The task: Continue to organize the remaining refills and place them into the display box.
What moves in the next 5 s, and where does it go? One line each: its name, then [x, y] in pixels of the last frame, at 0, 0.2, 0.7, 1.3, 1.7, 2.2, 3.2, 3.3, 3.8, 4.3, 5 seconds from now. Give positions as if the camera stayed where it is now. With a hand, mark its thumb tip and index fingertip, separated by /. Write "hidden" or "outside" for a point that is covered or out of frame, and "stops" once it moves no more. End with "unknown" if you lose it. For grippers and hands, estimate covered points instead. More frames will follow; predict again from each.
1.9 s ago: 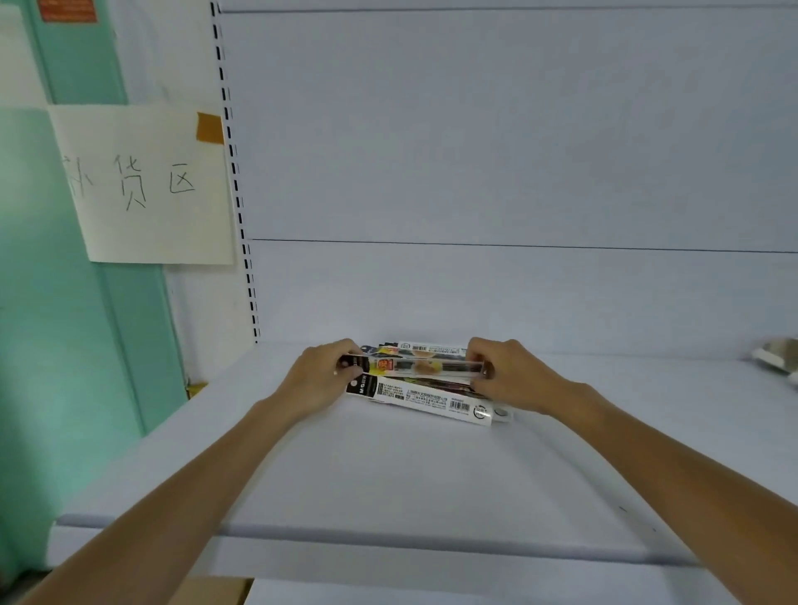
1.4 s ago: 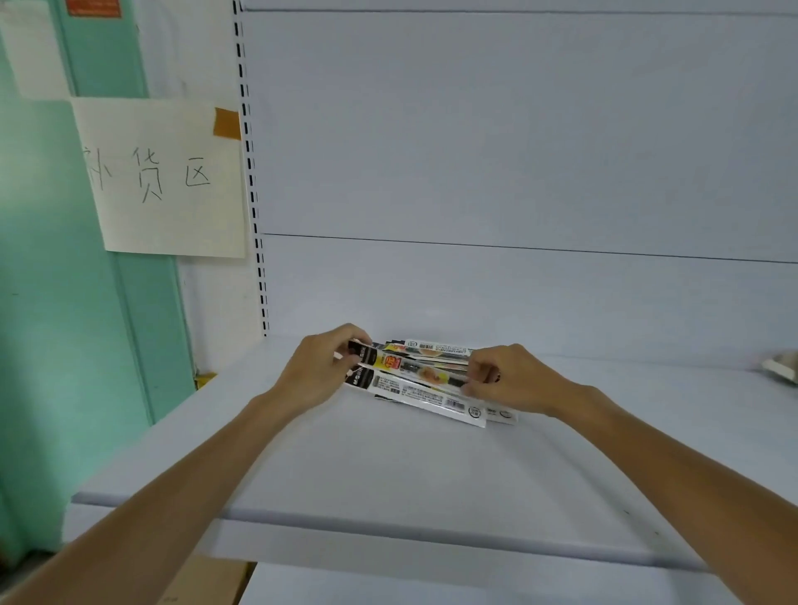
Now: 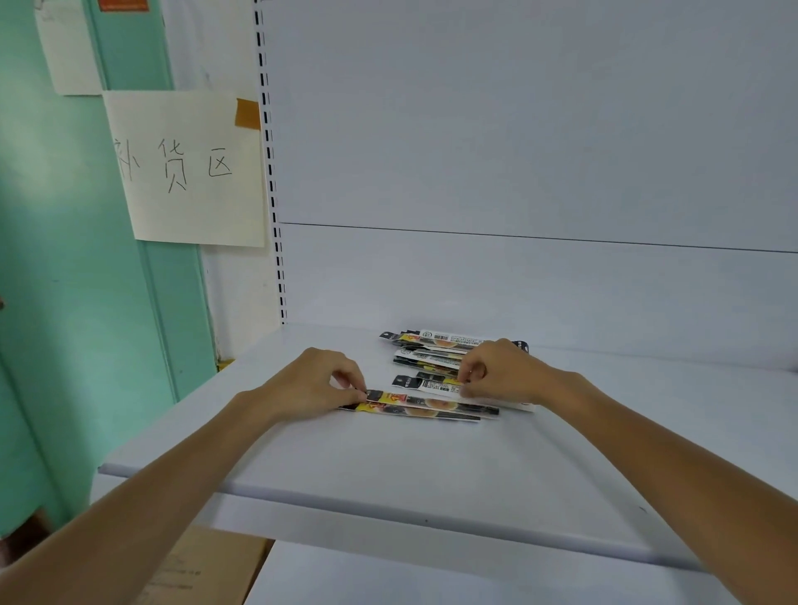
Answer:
bunch of packaged pen refills: [421, 405] [416, 406] [407, 403] [422, 374] [441, 382] [451, 383] outside outside outside outside outside
left hand: [367, 394]/[369, 394] [375, 411]/[374, 394] [375, 404]/[365, 336] [383, 374]/[374, 377] [413, 388]/[401, 386] [473, 400]/[452, 383] outside outside outside outside outside
right hand: [458, 390]/[456, 385] [447, 390]/[450, 387] [398, 388]/[409, 390] [443, 362]/[454, 372] [467, 363]/[475, 364] [454, 373]/[463, 396] outside outside outside outside outside

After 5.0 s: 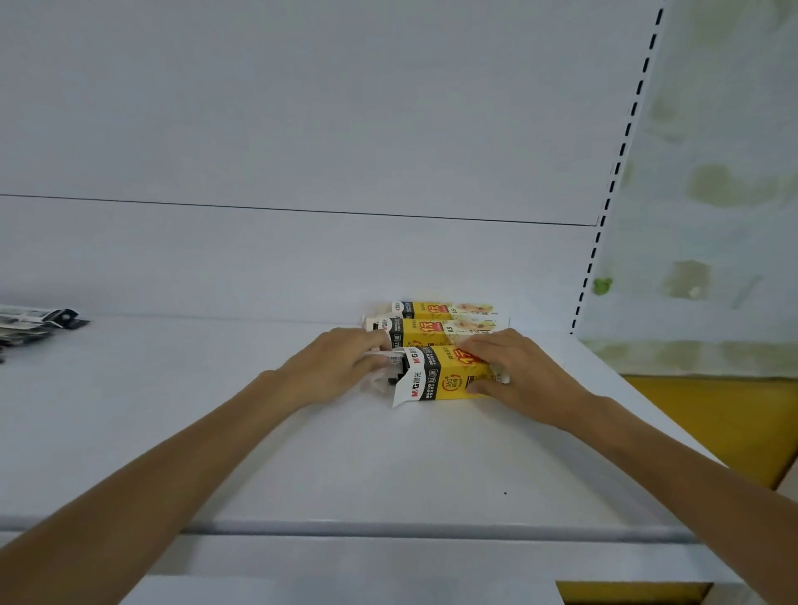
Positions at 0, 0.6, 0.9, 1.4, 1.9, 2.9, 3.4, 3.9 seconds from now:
left hand: [387, 356]/[388, 358] [338, 359]/[339, 345] [383, 362]/[380, 363] [399, 356]/[404, 339] [366, 365]/[370, 355] outside outside outside
right hand: [463, 384]/[453, 340] [453, 379]/[447, 337] [453, 381]/[447, 340] [449, 378]/[443, 338] [525, 331]/[535, 366] [117, 363]/[107, 304] outside outside

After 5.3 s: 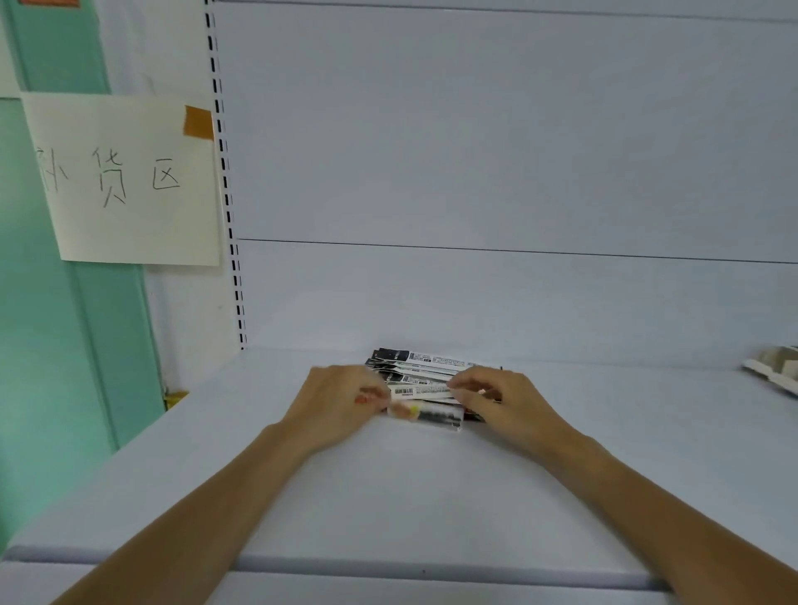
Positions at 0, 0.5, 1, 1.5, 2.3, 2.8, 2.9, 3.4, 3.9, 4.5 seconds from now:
bunch of packaged pen refills: [409, 404] [397, 429] [388, 387] [393, 420] [371, 434] [373, 435] [372, 434] [362, 450] [367, 434] [484, 406]
left hand: [390, 394]/[394, 387] [378, 385]/[387, 370] [377, 390]/[395, 373] [387, 427]/[402, 408] [355, 440]/[355, 394] [339, 435]/[336, 425] [341, 428]/[339, 419] [332, 448]/[335, 425] [364, 441]/[368, 397] [484, 416]/[466, 402]
right hand: [455, 392]/[444, 390] [475, 386]/[468, 386] [464, 355]/[459, 346] [471, 392]/[465, 378] [383, 468]/[392, 426] [398, 453]/[392, 415] [400, 448]/[390, 411] [374, 469]/[379, 438] [388, 438]/[402, 439] [495, 421]/[498, 390]

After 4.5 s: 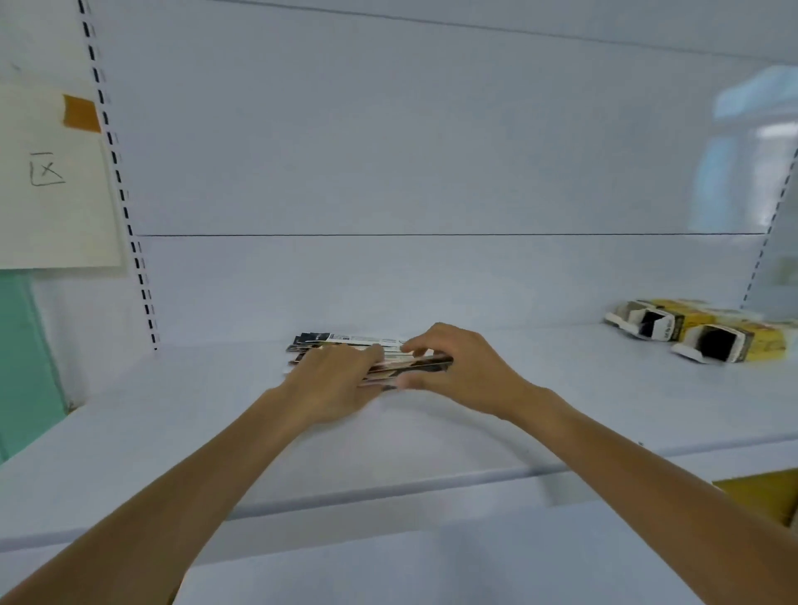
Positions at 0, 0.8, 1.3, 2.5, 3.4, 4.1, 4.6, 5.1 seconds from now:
bunch of packaged pen refills: [389, 367] [711, 378] [728, 352] [672, 333] [702, 344] [711, 334] [701, 335] [701, 341]
yellow refill display box: [741, 341] [741, 341] [743, 344] [700, 351] [717, 351] [725, 348] stops
left hand: [390, 376]/[376, 367] [741, 382]/[728, 384] [731, 341]/[720, 360] [688, 329]/[667, 323] [692, 346]/[690, 346] [725, 334]/[726, 331] [704, 337]/[701, 337] [695, 351]/[711, 329]
right hand: [394, 375]/[398, 352] [740, 344]/[745, 362] [797, 332]/[779, 338] [773, 320]/[764, 327] [774, 322]/[765, 332] [780, 320]/[767, 335] [786, 314]/[778, 328] [779, 319]/[776, 336]

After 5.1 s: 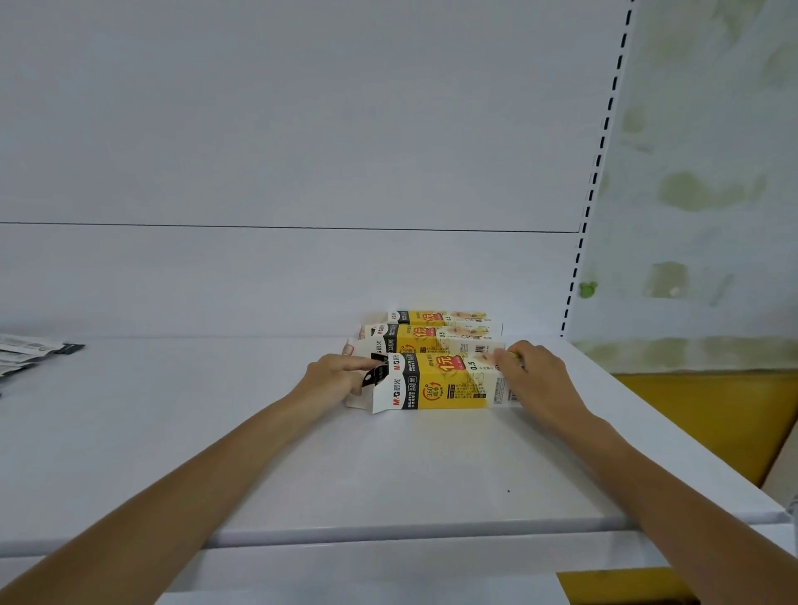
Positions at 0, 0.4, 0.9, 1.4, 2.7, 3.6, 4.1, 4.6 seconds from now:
yellow refill display box: [449, 380] [452, 382] [453, 380] [435, 377] [424, 354] stops
yellow refill display box: [436, 317] [436, 317] [436, 317] [436, 317] [454, 328] [462, 406] [466, 404] [445, 391]
left hand: [353, 386]/[389, 357] [383, 378]/[415, 382] [393, 365]/[388, 349] [383, 384]/[368, 351] [384, 292]/[399, 279] [393, 442]/[405, 404] [414, 435]/[404, 392] [405, 422]/[409, 377]
right hand: [497, 349]/[506, 370] [495, 352]/[503, 370] [489, 351]/[483, 356] [468, 378]/[486, 337] [533, 293]/[529, 270] [533, 382]/[524, 384] [536, 384]/[524, 382] [503, 371]/[498, 351]

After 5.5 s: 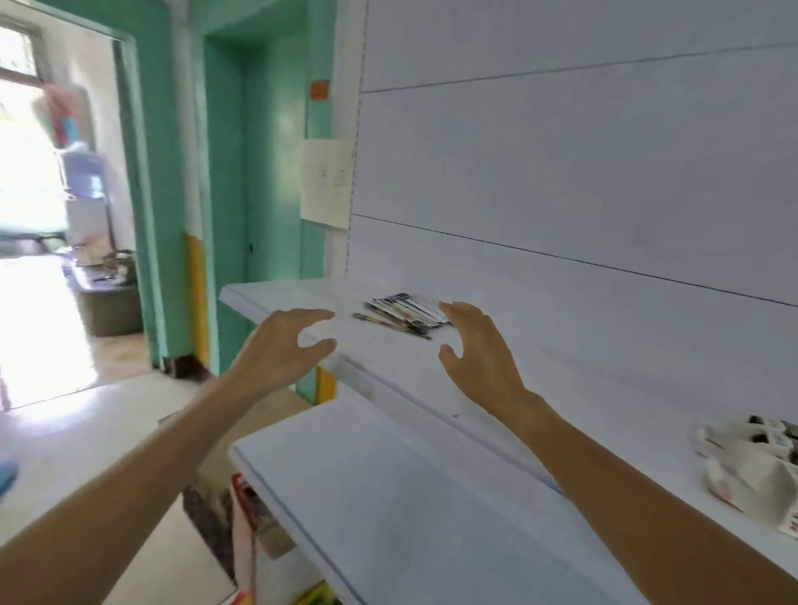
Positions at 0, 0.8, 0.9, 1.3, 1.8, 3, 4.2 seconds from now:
single packaged pen refill: hidden hidden hidden [386, 315] [381, 316] [345, 263] [312, 263]
single packaged pen refill: hidden hidden hidden [404, 306] [395, 308] [388, 277] [353, 306]
left hand: [333, 336]/[336, 311] [329, 288]/[337, 281] [336, 301]/[345, 296] [374, 314]/[382, 311] [366, 314]/[380, 311] [343, 284]/[329, 280] [311, 268]/[307, 276]
right hand: [443, 343]/[441, 300] [407, 281]/[409, 270] [408, 302]/[415, 298] [424, 315]/[419, 311] [413, 313]/[406, 312] [407, 257]/[403, 254] [349, 309]/[356, 307]

